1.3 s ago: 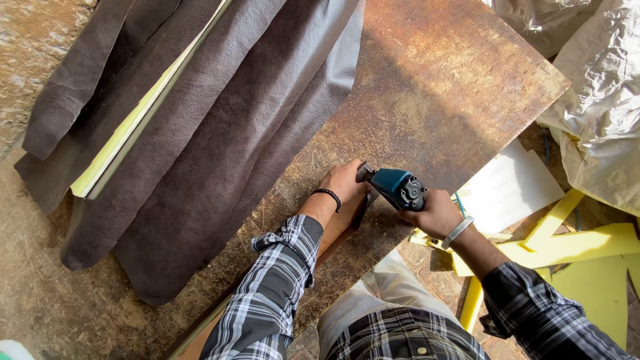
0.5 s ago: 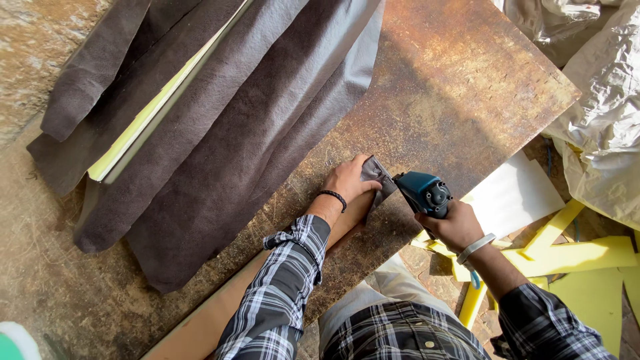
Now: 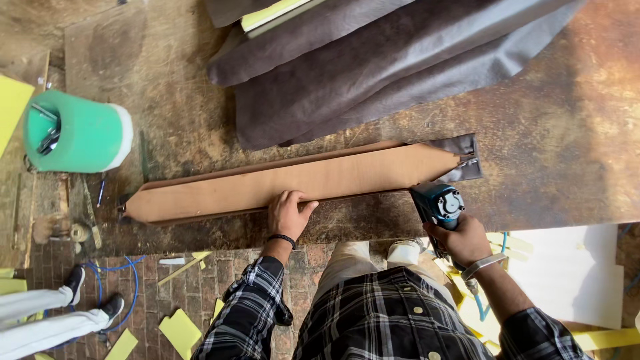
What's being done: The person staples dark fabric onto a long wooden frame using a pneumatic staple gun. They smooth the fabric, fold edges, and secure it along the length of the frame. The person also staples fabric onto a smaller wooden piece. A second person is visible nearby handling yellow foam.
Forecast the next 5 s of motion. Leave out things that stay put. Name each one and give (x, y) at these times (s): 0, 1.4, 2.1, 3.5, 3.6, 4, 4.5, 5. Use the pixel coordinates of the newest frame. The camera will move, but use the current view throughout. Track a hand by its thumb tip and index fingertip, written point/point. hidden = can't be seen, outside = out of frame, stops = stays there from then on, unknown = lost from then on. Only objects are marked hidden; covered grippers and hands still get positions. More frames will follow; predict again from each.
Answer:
blue pneumatic staple gun: (439, 205) (424, 177) (408, 197) (263, 202) (274, 213) (260, 213) (260, 211) (347, 237)
long wooden panel with dark fabric: (298, 182) (274, 187) (276, 193) (267, 181) (266, 185) (270, 182) (275, 176) (283, 188)
left hand: (313, 204)/(301, 197) (362, 190)/(360, 184) (366, 179)/(362, 171) (232, 209)/(222, 207) (229, 206)/(223, 205) (236, 207)/(225, 202) (235, 204)/(225, 200) (292, 177)/(289, 162)
right hand: (425, 228)/(437, 237) (418, 198)/(437, 204) (413, 217)/(425, 212) (272, 221)/(284, 214) (276, 231)/(289, 224) (267, 232)/(281, 229) (266, 227)/(278, 218) (354, 260)/(359, 228)

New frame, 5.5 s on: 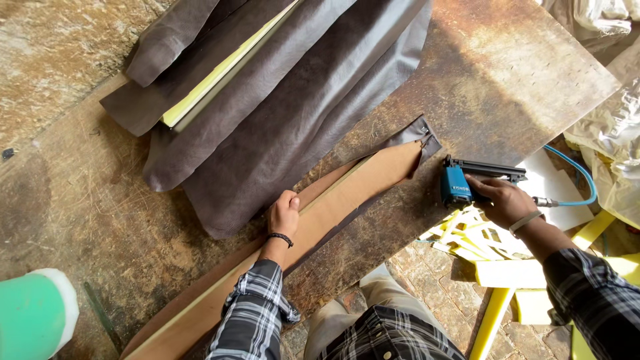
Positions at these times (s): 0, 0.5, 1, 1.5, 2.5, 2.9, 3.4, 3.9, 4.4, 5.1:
blue pneumatic staple gun: (474, 183) (474, 146) (474, 146) (474, 146) (449, 132) (446, 105) (448, 104) (434, 115) (493, 106) (493, 106)
long wooden panel with dark fabric: (290, 240) (358, 184) (365, 201) (375, 195) (359, 184) (361, 182) (362, 181) (363, 181) (403, 156) (379, 177)
left hand: (299, 194)/(297, 194) (355, 198)/(348, 200) (388, 154)/(384, 133) (428, 112)/(422, 87) (399, 123)/(398, 89) (400, 122)/(403, 82) (398, 123)/(402, 83) (397, 128)/(399, 85) (437, 101)/(428, 71) (413, 116)/(407, 96)
right hand: (473, 199)/(463, 177) (424, 154)/(425, 145) (440, 116)/(427, 116) (435, 119)/(424, 121) (452, 153)/(457, 140) (445, 123)/(460, 129) (444, 121)/(450, 121) (434, 135)/(445, 138) (432, 135)/(424, 140) (426, 122)/(413, 123)

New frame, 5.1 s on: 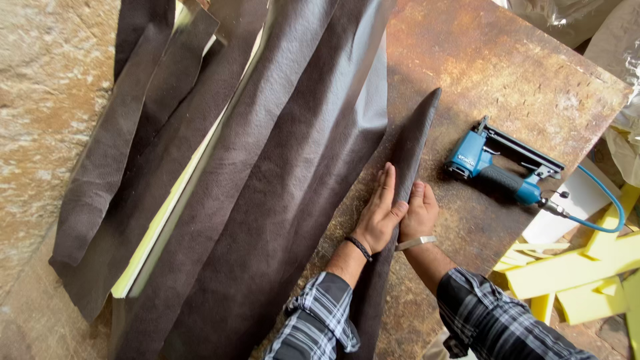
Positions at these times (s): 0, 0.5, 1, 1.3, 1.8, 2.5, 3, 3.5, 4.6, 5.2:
blue pneumatic staple gun: (500, 166) (500, 166) (496, 168) (467, 160) (433, 163) (456, 171) (500, 166) (500, 166) (477, 170) (451, 210)
long wooden panel with dark fabric: (379, 272) (371, 285) (363, 282) (364, 278) (366, 279) (374, 263) (411, 239) (412, 236) (398, 237) (401, 239)
left hand: (402, 199)/(389, 164) (402, 198)/(384, 165) (382, 205)/(368, 160) (383, 205)/(371, 161) (384, 206)/(371, 162) (392, 196)/(376, 155) (442, 172)/(420, 140) (448, 189)/(429, 147) (408, 210)/(395, 167) (409, 216)/(396, 166)
right hand: (418, 185)/(403, 186) (411, 182)/(399, 182) (461, 191)/(491, 148) (465, 184)/(478, 166) (442, 184)/(450, 178) (465, 188)/(465, 160) (438, 192)/(422, 197) (443, 192)/(430, 192) (471, 187)/(477, 177) (449, 220)/(474, 223)

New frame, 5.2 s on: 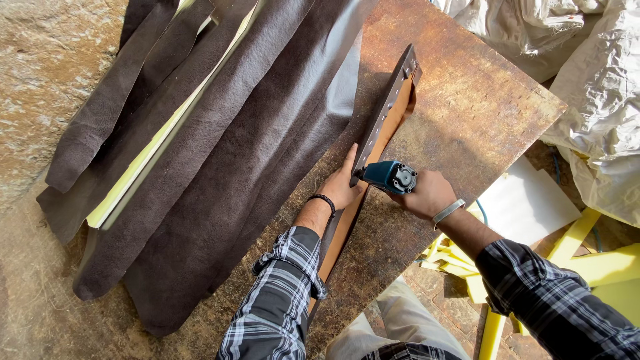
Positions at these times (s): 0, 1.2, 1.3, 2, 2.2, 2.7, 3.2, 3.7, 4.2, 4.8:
blue pneumatic staple gun: (389, 178) (445, 150) (445, 150) (439, 147) (424, 145) (406, 167) (417, 168) (446, 159) stops
long wooden panel with dark fabric: (351, 205) (379, 166) (381, 168) (367, 174) (366, 173) (367, 177) (373, 167) (388, 145) (386, 138) (386, 145)
left hand: (361, 186)/(353, 140) (377, 187)/(364, 152) (405, 167)/(397, 129) (366, 191)/(357, 150) (364, 190)/(354, 150) (364, 192)/(356, 151) (364, 193)/(357, 149) (384, 157)/(374, 135) (372, 201)/(358, 167) (361, 201)/(352, 163)
right hand: (391, 190)/(414, 197) (389, 174)/(380, 180) (385, 177)/(379, 178) (421, 174)/(449, 134) (431, 167)/(439, 143) (402, 182)/(419, 182) (421, 180)/(425, 163) (388, 179)/(378, 189) (386, 187)/(375, 195) (393, 189)/(399, 179)

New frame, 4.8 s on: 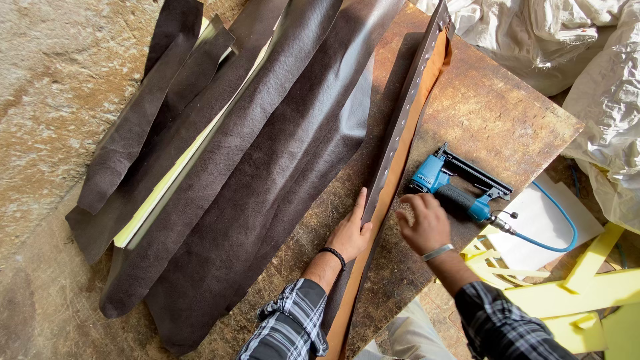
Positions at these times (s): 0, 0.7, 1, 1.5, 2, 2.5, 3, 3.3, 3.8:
blue pneumatic staple gun: (455, 186) (414, 192) (397, 214) (448, 181) (448, 181) (448, 181) (446, 188) (430, 187) (405, 210)
long wooden panel with dark fabric: (390, 170) (388, 169) (384, 174) (391, 148) (392, 156) (394, 151) stops
left hand: (367, 226)/(357, 188) (368, 228)/(359, 191) (366, 229)/(357, 187) (386, 189)/(371, 151) (365, 237)/(358, 212) (396, 201)/(382, 167) (368, 239)/(359, 198) stops
right hand: (398, 213)/(404, 202) (410, 208)/(420, 202) (401, 231)/(419, 233) (431, 199)/(438, 175) (400, 202)/(387, 206) (394, 203)/(386, 210) (428, 202)/(457, 170) (430, 202)/(442, 182) (410, 227)/(418, 223)

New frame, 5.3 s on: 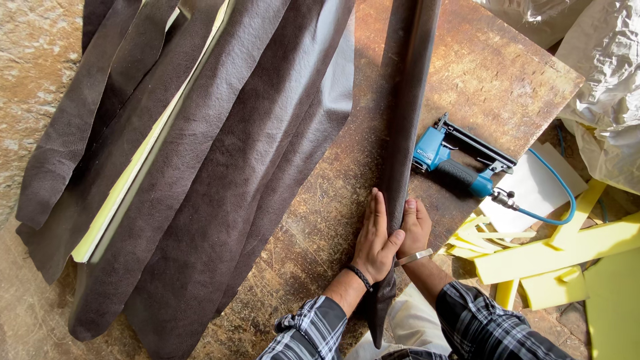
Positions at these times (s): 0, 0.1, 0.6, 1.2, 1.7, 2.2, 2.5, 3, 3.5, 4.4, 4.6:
blue pneumatic staple gun: (459, 160) (459, 160) (459, 160) (450, 166) (427, 182) (437, 175) (465, 162) (465, 162) (465, 162) (427, 167) (411, 188)
long wooden panel with dark fabric: (407, 100) (408, 95) (417, 96) (415, 96) (412, 96) (414, 97) (427, 74) (401, 99) (386, 100) (391, 102) (393, 106)
left hand: (401, 228)/(376, 189) (407, 225)/(381, 184) (404, 214)/(386, 177) (388, 223)/(374, 181) (390, 216)/(377, 174) (391, 216)/(378, 169) (416, 181)/(395, 146) (354, 230)/(355, 206) (365, 227)/(353, 194) (363, 219)/(349, 182) (362, 220)/(350, 182)
right hand: (410, 199)/(398, 207) (412, 200)/(398, 205) (407, 192)/(395, 194) (447, 189)/(457, 168) (435, 206)/(452, 205) (446, 196)/(449, 171) (408, 213)/(400, 223) (388, 215)/(374, 217) (386, 210)/(373, 211) (435, 188)/(439, 160) (411, 206)/(428, 200)

